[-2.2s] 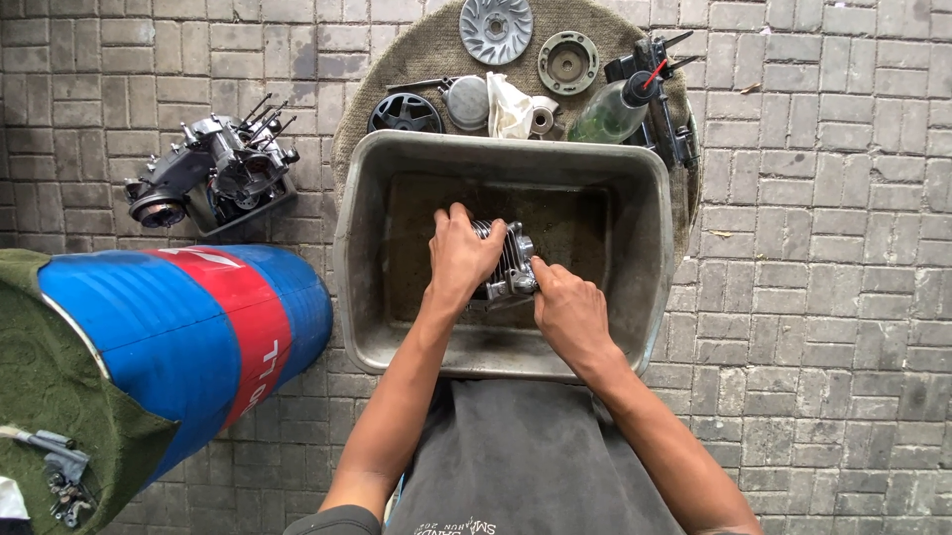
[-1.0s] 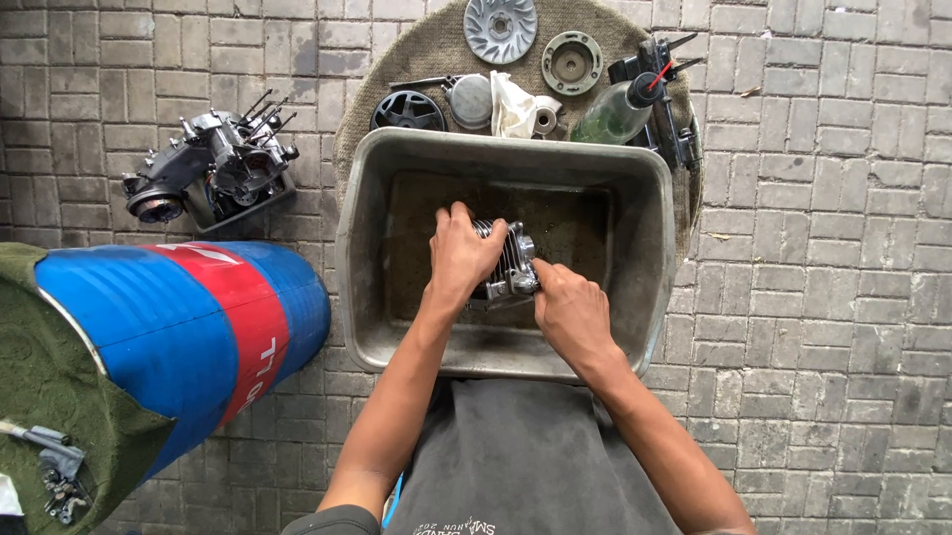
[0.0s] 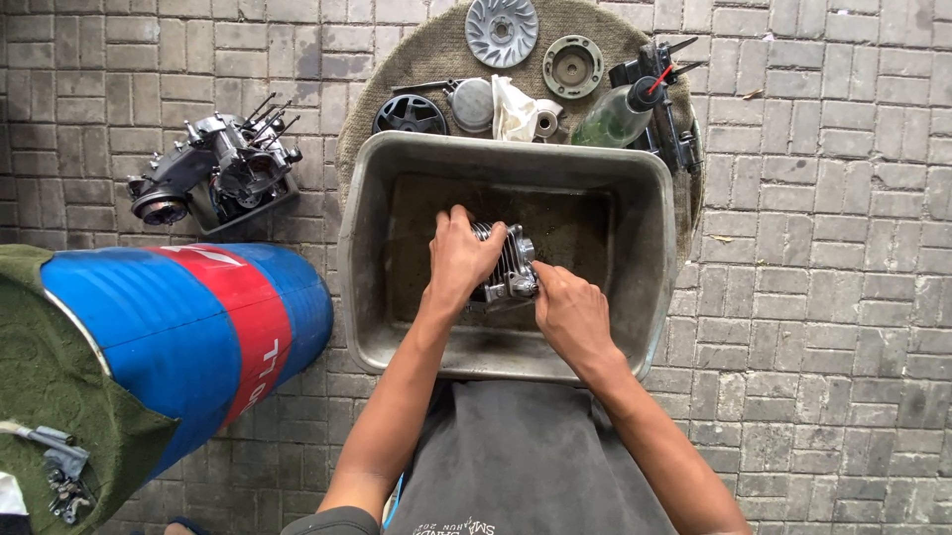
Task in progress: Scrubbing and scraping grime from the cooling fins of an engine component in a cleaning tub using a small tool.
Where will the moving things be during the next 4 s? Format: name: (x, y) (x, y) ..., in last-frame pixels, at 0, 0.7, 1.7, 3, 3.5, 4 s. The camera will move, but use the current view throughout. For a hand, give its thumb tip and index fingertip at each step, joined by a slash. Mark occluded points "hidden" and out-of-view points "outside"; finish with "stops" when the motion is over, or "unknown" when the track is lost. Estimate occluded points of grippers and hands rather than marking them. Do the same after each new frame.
small flat metal scraper blade: hidden hidden (556, 289) (550, 264) (565, 263) (554, 264)
left hand: (502, 229)/(473, 227) (501, 230)/(473, 228) (495, 230)/(457, 223) (512, 256)/(480, 223) (509, 261)/(467, 217) (513, 248)/(487, 210)
right hand: (544, 285)/(531, 268) (545, 284)/(534, 269) (561, 298)/(556, 296) (540, 271)/(544, 288) (546, 276)/(549, 275) (562, 279)/(552, 262)

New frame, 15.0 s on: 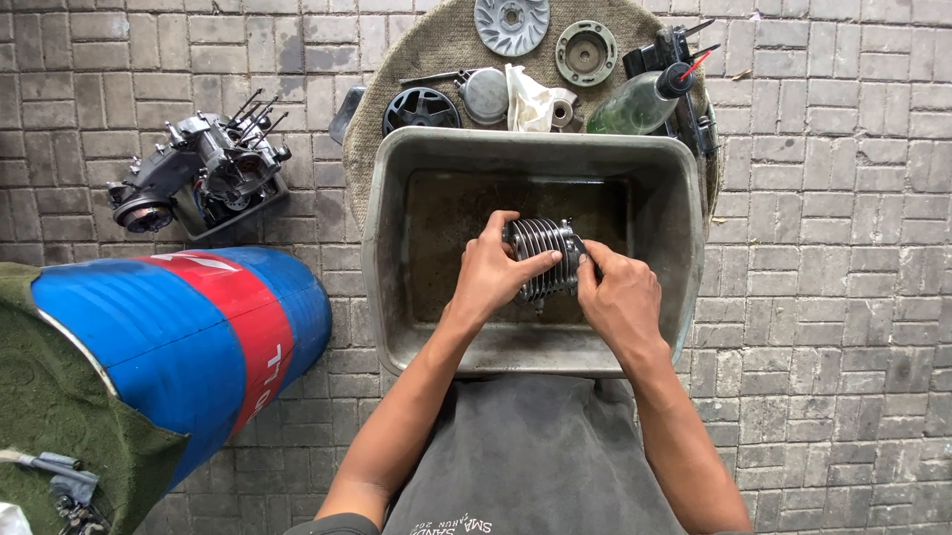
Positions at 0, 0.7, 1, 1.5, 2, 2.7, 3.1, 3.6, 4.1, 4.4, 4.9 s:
left hand: (562, 260)/(521, 217) (559, 260)/(520, 218) (560, 259)/(520, 217) (560, 260)/(520, 218) (557, 260)/(519, 218) (553, 261)/(517, 219) (551, 260)/(516, 219) (552, 262)/(517, 218) (549, 260)/(514, 219) (547, 261)/(513, 218) (543, 262)/(551, 232)
right hand: (588, 260)/(580, 250) (586, 263)/(579, 251) (590, 268)/(583, 258) (586, 259)/(579, 251) (588, 264)/(577, 253) (589, 263)/(579, 253) (588, 263)/(576, 253) (591, 264)/(577, 253) (588, 257)/(577, 253) (576, 253)/(576, 251) (569, 258)/(572, 253)

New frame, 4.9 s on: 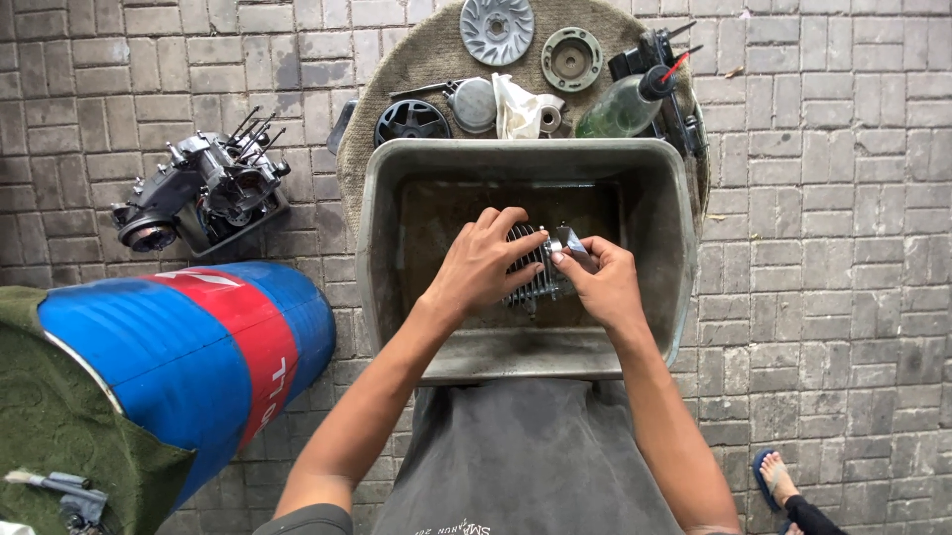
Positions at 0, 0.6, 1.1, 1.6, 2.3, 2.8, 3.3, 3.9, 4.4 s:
small flat metal scraper blade: (574, 245) (578, 246) (577, 246) (580, 242) (570, 250) (560, 260) hidden hidden hidden
left hand: (532, 266)/(539, 236) (533, 268)/(537, 250) (539, 271)/(535, 254) (539, 257)/(537, 248) (540, 255)/(521, 253) (544, 298)/(535, 224) stops
right hand: (558, 261)/(561, 256) (556, 259)/(565, 255) (556, 261)/(563, 256) (571, 250)/(570, 251) (573, 267)/(561, 255) (568, 273)/(564, 256) stops

